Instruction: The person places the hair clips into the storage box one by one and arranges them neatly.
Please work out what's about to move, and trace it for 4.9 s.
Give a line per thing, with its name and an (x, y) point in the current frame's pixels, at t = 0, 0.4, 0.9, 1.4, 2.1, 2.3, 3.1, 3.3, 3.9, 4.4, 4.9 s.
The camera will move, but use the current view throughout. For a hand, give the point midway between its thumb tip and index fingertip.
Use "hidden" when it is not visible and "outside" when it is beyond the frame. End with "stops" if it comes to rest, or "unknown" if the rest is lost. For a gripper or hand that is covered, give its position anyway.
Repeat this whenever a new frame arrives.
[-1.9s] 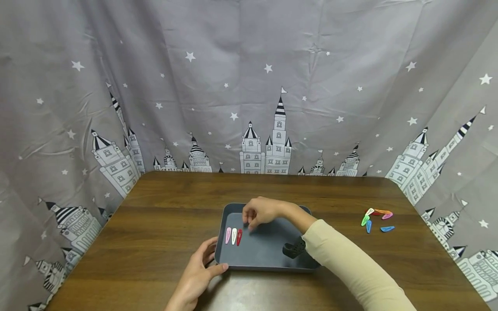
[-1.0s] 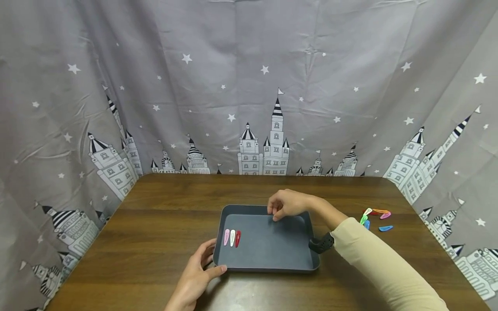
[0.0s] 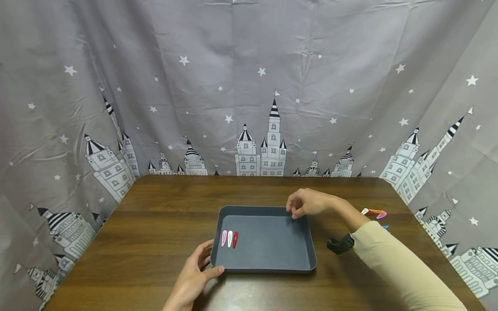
blue hair clip: (386, 227) (386, 227) (386, 227) (386, 227) (386, 227) (379, 229) (379, 227) (377, 225) (359, 217) (344, 216) (329, 214)
right hand: (282, 214) (300, 211) (321, 209) (341, 212) (366, 225) (366, 227) (368, 227) (366, 225) (345, 216) (330, 213) (316, 211)

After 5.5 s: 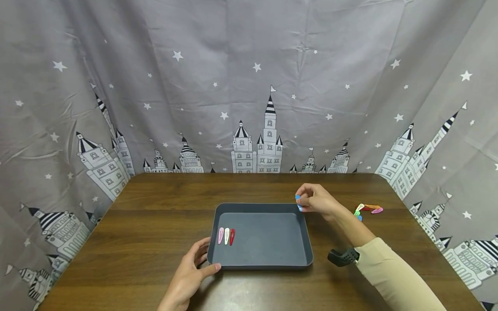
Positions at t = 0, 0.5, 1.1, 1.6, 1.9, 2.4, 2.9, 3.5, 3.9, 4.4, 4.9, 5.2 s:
blue hair clip: (299, 203) (271, 209) (252, 220) (243, 231) (238, 238) stops
right hand: (287, 200) (259, 205) (241, 215) (233, 224) (230, 231) (229, 234) (231, 234) (239, 227) (250, 222) (266, 213) (288, 203) (302, 203)

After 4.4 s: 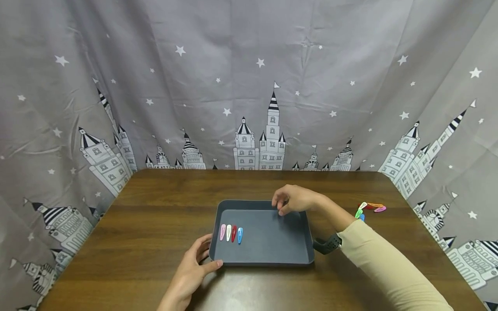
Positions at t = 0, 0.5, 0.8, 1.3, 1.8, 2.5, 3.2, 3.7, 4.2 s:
right hand: (269, 210) (290, 201) (304, 202) (327, 206) (340, 209) (354, 216) (355, 218) (358, 216) (346, 211)

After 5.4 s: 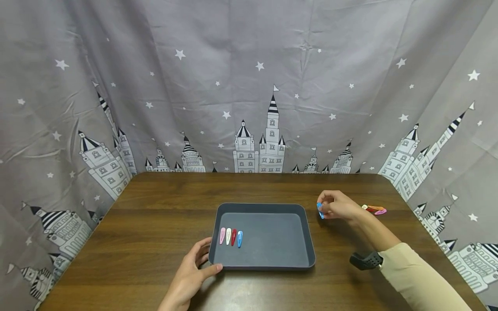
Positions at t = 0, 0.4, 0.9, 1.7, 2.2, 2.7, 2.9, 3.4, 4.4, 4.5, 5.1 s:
blue hair clip: (321, 211) (309, 207) (287, 208) (255, 219) (248, 234) (247, 239) stops
right hand: (310, 207) (297, 203) (276, 205) (244, 216) (239, 229) (238, 234) (238, 234) (239, 234) (265, 218) (268, 216) (292, 202)

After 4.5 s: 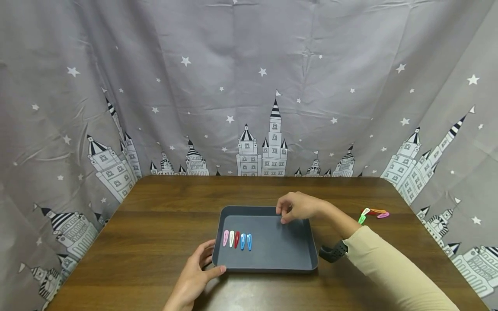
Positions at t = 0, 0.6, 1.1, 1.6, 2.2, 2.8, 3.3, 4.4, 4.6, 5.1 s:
green hair clip: (362, 219) (362, 219) (362, 219) (362, 219) (362, 219) (362, 220) (368, 221) (344, 214) (338, 212) (322, 210)
right hand: (271, 218) (295, 204) (316, 201) (333, 204) (351, 213) (352, 216) (356, 216) (332, 209) (326, 208) (311, 206)

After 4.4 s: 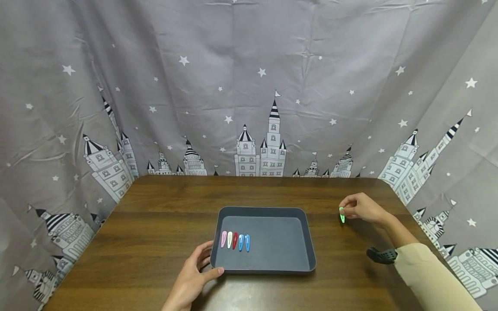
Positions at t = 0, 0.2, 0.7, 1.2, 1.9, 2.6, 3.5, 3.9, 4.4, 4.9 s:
green hair clip: (342, 215) (336, 213) (320, 212) (305, 213) (280, 224) (262, 231) (252, 244) stops
right hand: (330, 210) (324, 209) (310, 208) (294, 209) (270, 220) (252, 226) (243, 237) (244, 238) (246, 236) (257, 228)

